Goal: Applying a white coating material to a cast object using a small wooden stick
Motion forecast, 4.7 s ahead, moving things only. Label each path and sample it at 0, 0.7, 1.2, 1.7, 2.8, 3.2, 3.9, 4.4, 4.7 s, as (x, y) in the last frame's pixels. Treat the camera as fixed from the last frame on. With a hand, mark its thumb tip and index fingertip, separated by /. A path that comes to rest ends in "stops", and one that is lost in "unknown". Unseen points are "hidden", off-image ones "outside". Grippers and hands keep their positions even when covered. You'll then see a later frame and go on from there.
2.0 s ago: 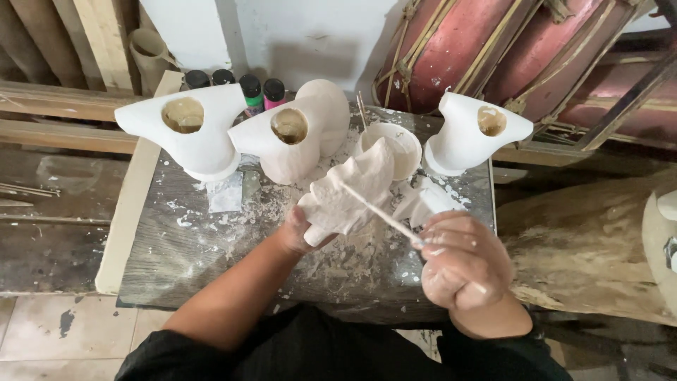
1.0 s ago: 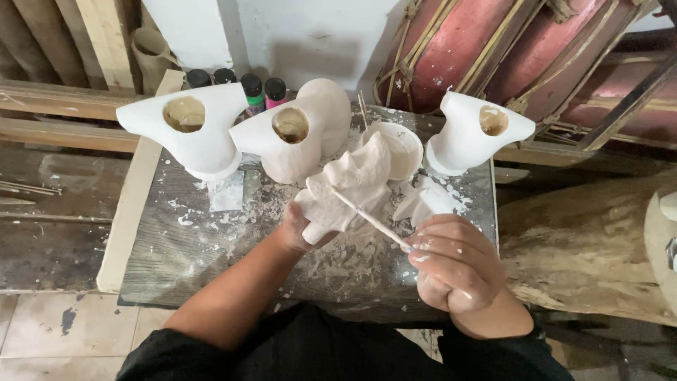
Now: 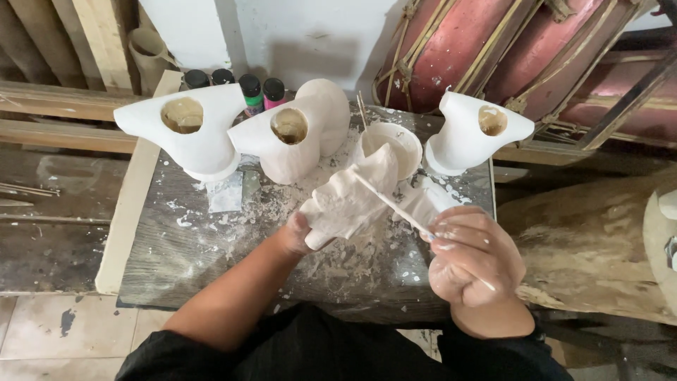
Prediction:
white carved puppet head: (351, 195) (342, 190) (339, 187) (350, 189) (344, 185) stops
thin white-coated wooden stick: (424, 231) (434, 244) (447, 221) (420, 161) (446, 194) (426, 231) (436, 219) (381, 258) (387, 253)
left hand: (296, 205)/(366, 173) (285, 208)/(358, 172) (279, 203)/(351, 170) (281, 202)/(346, 179) (250, 222)/(300, 221) (286, 204)/(344, 213) (286, 206)/(359, 183) (287, 206)/(366, 183) (291, 208)/(359, 174)
right hand: (454, 278)/(432, 250) (475, 282)/(459, 261) (482, 261)/(458, 240) (409, 155)/(410, 160) (490, 231)/(473, 218) (462, 278)/(444, 254) (457, 259)/(448, 248) (413, 269)/(408, 280) (423, 281)/(414, 275)

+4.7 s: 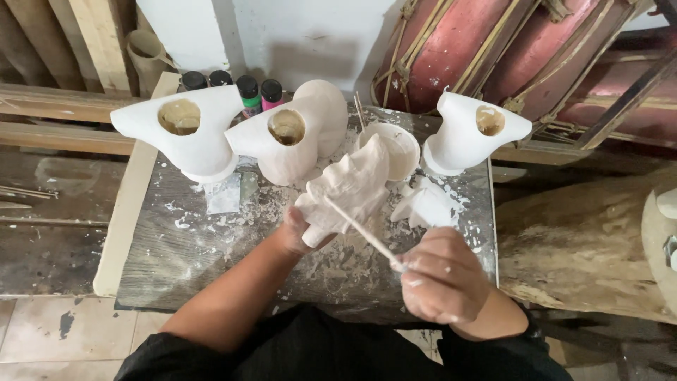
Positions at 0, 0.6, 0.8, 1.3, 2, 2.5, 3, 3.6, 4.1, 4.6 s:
thin white-coated wooden stick: (388, 255) (396, 246) (421, 228) (411, 247) (403, 251) (440, 238) (416, 257) (400, 261) (394, 258) (420, 247)
left hand: (291, 209)/(360, 175) (295, 214)/(362, 177) (295, 214)/(361, 176) (299, 214)/(362, 175) (299, 218)/(361, 177) (299, 222)/(359, 180) (298, 224)/(358, 180) (304, 221)/(361, 174) (308, 223)/(362, 174) (310, 226)/(362, 174)
right hand: (424, 282)/(415, 276) (438, 295)/(422, 273) (447, 263)/(438, 250) (410, 248)/(403, 247) (404, 251)/(400, 250) (421, 236)/(416, 241) (412, 248)/(407, 254) (387, 263)/(384, 258) (384, 265)/(378, 255) (409, 247)/(402, 250)

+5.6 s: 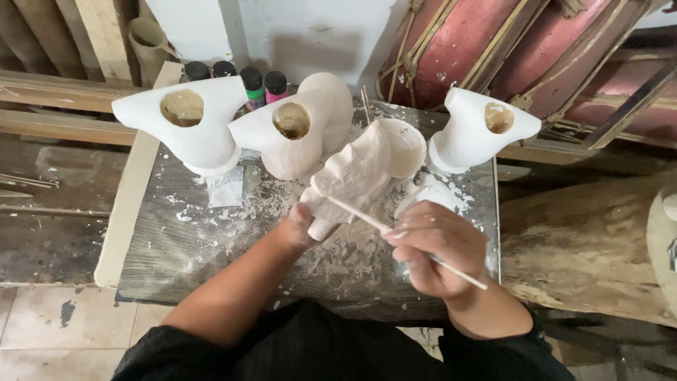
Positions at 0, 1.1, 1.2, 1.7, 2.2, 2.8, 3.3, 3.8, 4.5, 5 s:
white carved puppet head: (347, 178) (347, 182) (348, 180) (349, 182) (348, 181) (351, 182) (359, 190) (363, 199) (361, 195) (357, 192)
thin white-coated wooden stick: (405, 240) (439, 227) (457, 207) (400, 257) (422, 226) (389, 252) (391, 249) (473, 262) (443, 245) (472, 237)
left hand: (314, 225)/(365, 169) (318, 233)/(365, 172) (320, 232)/(366, 172) (321, 235)/(366, 173) (322, 239)/(367, 174) (332, 238)/(373, 171) (333, 243)/(371, 174) (362, 270)/(356, 163) (363, 267)/(355, 162) (358, 264)/(351, 158)
right hand: (404, 240)/(395, 238) (442, 219)/(431, 219) (448, 206)/(436, 207) (399, 253)/(395, 250) (407, 238)/(398, 235) (385, 257)/(379, 251) (387, 254)/(380, 253) (487, 274)/(455, 256) (452, 247)/(437, 244) (478, 247)/(457, 242)

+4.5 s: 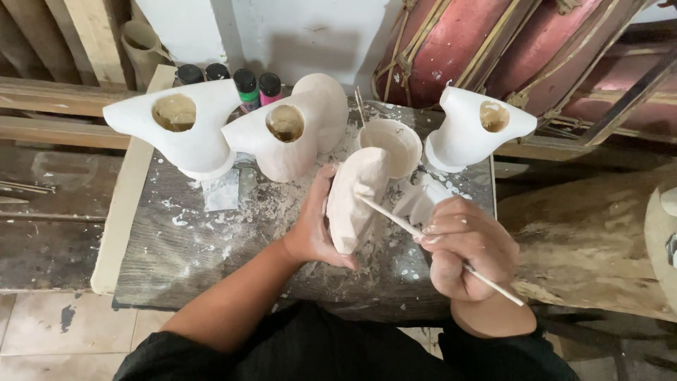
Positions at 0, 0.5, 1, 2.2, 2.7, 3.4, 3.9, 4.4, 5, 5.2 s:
white carved puppet head: (357, 199) (352, 195) (354, 194) (347, 194) (347, 198) (356, 201) (367, 204) stops
thin white-coated wooden stick: (439, 249) (468, 240) (434, 249) (451, 217) (449, 228) (449, 236) (465, 233) (465, 227) (450, 237) (482, 210)
left hand: (359, 271)/(349, 166) (354, 268)/(346, 161) (333, 262)/(361, 174) (270, 247)/(312, 191) (318, 256)/(364, 186) (322, 261)/(370, 187) (344, 268)/(372, 181) (384, 265)/(347, 172) (386, 246)/(336, 178) (383, 253)/(336, 179)
right hand: (447, 250)/(433, 247) (474, 250)/(453, 244) (442, 244)/(432, 243) (449, 228)/(434, 221) (440, 238)/(430, 229) (434, 246)/(430, 232) (446, 233)/(440, 227) (453, 229)/(446, 230) (441, 237)/(431, 237) (487, 215)/(473, 208)

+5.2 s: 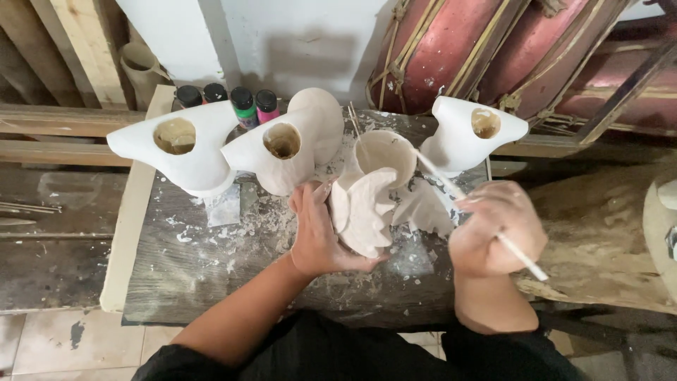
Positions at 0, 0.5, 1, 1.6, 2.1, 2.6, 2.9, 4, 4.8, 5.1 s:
white carved puppet head: (364, 211) (355, 210) (355, 208) (365, 217) (363, 235) (346, 239) (336, 219) (344, 210) (364, 216) (345, 220)
thin white-coated wooden stick: (478, 213) (428, 167) (417, 156) (419, 156) (409, 178) (424, 159) (452, 146) (443, 258) (455, 163) hidden
left hand: (384, 257)/(335, 187) (308, 225)/(364, 203) (318, 256)/(367, 211) (345, 282)/(375, 224) (353, 277)/(367, 246) (316, 289)/(347, 231) (307, 265)/(343, 215) (307, 227)/(351, 199) (344, 247)/(369, 201) (327, 258)/(344, 215)
right hand: (483, 218)/(469, 211) (432, 140)/(432, 152) (411, 147)/(411, 153) (397, 151)/(398, 149) (402, 160)/(407, 159) (407, 154)/(407, 154) (540, 142)/(497, 137) (520, 284)/(484, 272) (492, 152)/(462, 155) (407, 167)/(416, 128)

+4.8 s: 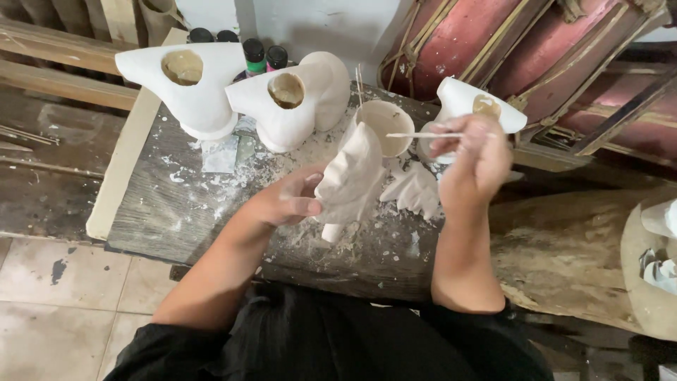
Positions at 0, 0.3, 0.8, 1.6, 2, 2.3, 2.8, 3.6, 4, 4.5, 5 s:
white carved puppet head: (348, 181) (329, 184) (338, 182) (352, 151) (335, 136) (315, 130) (337, 143) (353, 158) (351, 158) (356, 152) (358, 156)
thin white-coated wooden stick: (440, 135) hidden hidden hidden hidden (409, 156) (408, 155) (401, 128) (458, 109) (420, 158) (459, 173)
left hand: (324, 206)/(355, 169) (306, 216)/(330, 180) (308, 207)/(344, 151) (336, 199)/(327, 226) (325, 188)/(333, 211) (318, 181)/(323, 199) (324, 189)/(331, 207) (343, 204)/(337, 207) (340, 205)/(339, 211) (348, 200)/(348, 205) (348, 203)/(351, 200)
right hand: (476, 127)/(449, 130) (394, 132)/(410, 99) (359, 205)/(369, 112) (392, 164)/(432, 96) (392, 163)/(377, 143) (383, 154)/(385, 151) (387, 159)/(386, 156) (401, 128)/(404, 127) (520, 103)/(516, 111) (493, 153)/(487, 155) (525, 179)/(524, 178)

